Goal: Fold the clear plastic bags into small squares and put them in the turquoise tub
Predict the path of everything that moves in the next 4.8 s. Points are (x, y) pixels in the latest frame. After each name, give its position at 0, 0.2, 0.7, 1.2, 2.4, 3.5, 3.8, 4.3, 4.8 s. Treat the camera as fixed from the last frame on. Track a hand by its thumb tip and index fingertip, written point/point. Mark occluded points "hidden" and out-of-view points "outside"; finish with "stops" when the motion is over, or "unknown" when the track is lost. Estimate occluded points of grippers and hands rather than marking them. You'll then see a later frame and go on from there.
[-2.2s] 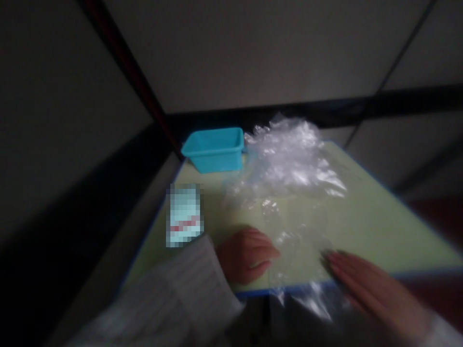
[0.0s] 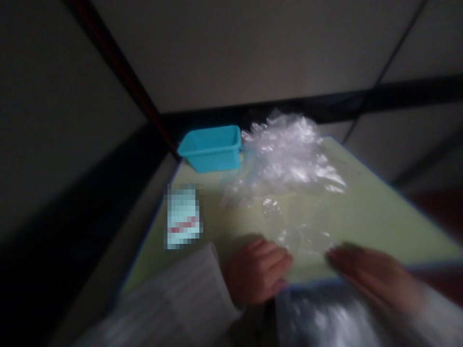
clear plastic bag: (307, 258) (308, 256) (309, 244) (302, 235) (295, 230) (298, 230) (294, 230) stops
left hand: (292, 285)/(294, 262) (283, 268)/(294, 258) (279, 250)/(290, 242) (279, 246)/(283, 226) (271, 255)/(264, 209) (271, 244)/(267, 215) (277, 261)/(284, 239) (299, 306)/(303, 254) unknown
right hand: (351, 279)/(330, 263) (350, 271)/(330, 259) (343, 251)/(335, 258) (325, 235)/(325, 237) (323, 229)/(324, 211) (344, 228)/(347, 213) (342, 282)/(331, 257) (327, 283)/(316, 253) (345, 251)/(341, 234)

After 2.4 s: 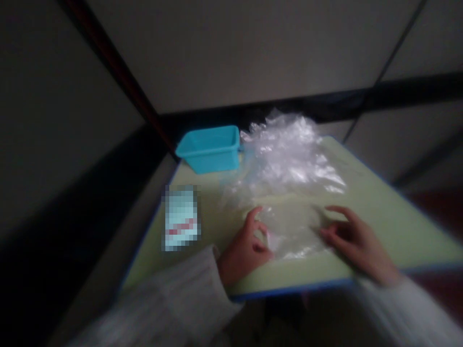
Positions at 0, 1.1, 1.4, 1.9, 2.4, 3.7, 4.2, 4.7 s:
left hand: (270, 257)/(263, 210) (270, 245)/(265, 216) (276, 263)/(283, 240) (297, 309)/(302, 255) unknown
right hand: (322, 230)/(323, 212) (344, 229)/(347, 214) (342, 284)/(330, 258) (326, 285)/(315, 254) (344, 253)/(340, 235) (327, 242)/(328, 223) (324, 241)/(326, 223) (335, 250)/(332, 231)

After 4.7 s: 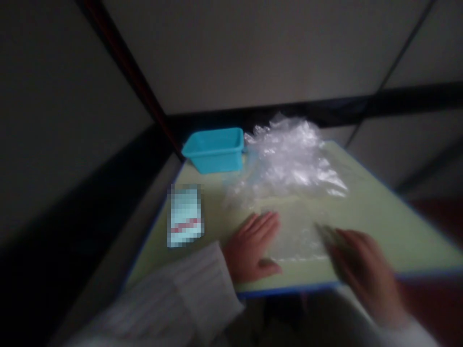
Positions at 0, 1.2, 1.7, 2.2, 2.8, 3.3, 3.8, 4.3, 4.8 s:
clear plastic bag: (297, 231) (299, 229) (301, 228) (301, 225) (302, 224) (302, 224) (301, 226) (301, 226) (306, 227)
right hand: (335, 252)/(333, 233) (319, 265)/(320, 235) (319, 264)/(319, 234) (320, 263)/(320, 234) (320, 263)/(322, 234) (320, 263)/(321, 235) (321, 262)/(321, 234) (325, 286)/(323, 246) (338, 286)/(330, 251)

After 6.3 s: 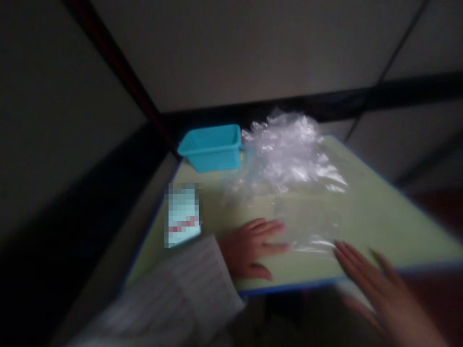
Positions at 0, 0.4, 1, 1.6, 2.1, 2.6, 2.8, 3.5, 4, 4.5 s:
clear plastic bag: (307, 225) (309, 228) (310, 239) (309, 244) (319, 275) (290, 257) (289, 261) (291, 237) (286, 240) (285, 242)
left hand: (275, 289)/(290, 248) (277, 281)/(289, 240) (279, 283)/(290, 248) (282, 280)/(291, 247) (279, 263)/(276, 273) (266, 220)/(258, 236) (265, 221)/(257, 234) (263, 233)/(258, 202) (250, 214)/(250, 204) (253, 215)/(254, 209)
right hand: (345, 293)/(335, 257) (348, 285)/(338, 255) (363, 294)/(342, 275) (368, 293)/(348, 277) unknown

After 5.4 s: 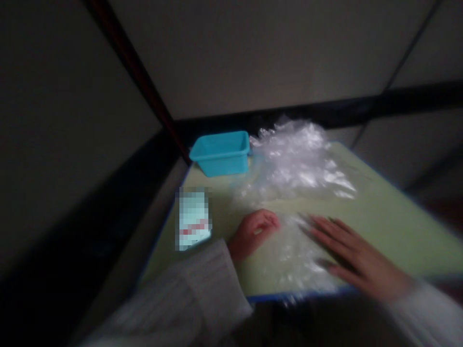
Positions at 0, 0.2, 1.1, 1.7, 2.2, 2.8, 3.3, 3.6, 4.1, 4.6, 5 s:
clear plastic bag: (297, 254) (296, 255) (294, 254) (293, 254) (292, 256) (295, 245) (297, 234) (293, 232) (292, 231) stops
left hand: (276, 227)/(277, 227) (285, 237)/(289, 237) (278, 228)/(279, 229) (286, 244)/(287, 244) (288, 248)/(289, 247) (287, 246)/(288, 248) (285, 241)/(285, 245) (281, 234)/(276, 230) (274, 239)/(271, 220) (274, 240)/(271, 217) (274, 238)/(268, 212)
right hand: (326, 269)/(311, 234) (330, 286)/(310, 247) (327, 303)/(306, 253) (334, 297)/(317, 272) (336, 296)/(320, 282) (335, 280)/(318, 269) (324, 239)/(327, 251) (314, 218)/(319, 234) (314, 226)/(316, 222) (314, 224)/(316, 214) (315, 223)/(316, 213)

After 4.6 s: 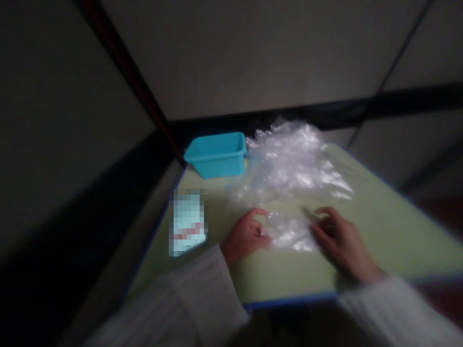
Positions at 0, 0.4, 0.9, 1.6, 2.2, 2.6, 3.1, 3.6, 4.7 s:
left hand: (272, 243)/(269, 219) (272, 241)/(266, 214) (270, 230)/(262, 215) (263, 226)/(260, 213) (265, 241)/(263, 210) (263, 244)/(268, 209) (255, 243)/(269, 210) (324, 268)/(314, 227) (319, 262)/(296, 219)
right hand: (313, 226)/(314, 216) (313, 225)/(314, 214) (315, 224)/(316, 212) (299, 255)/(303, 218) unknown

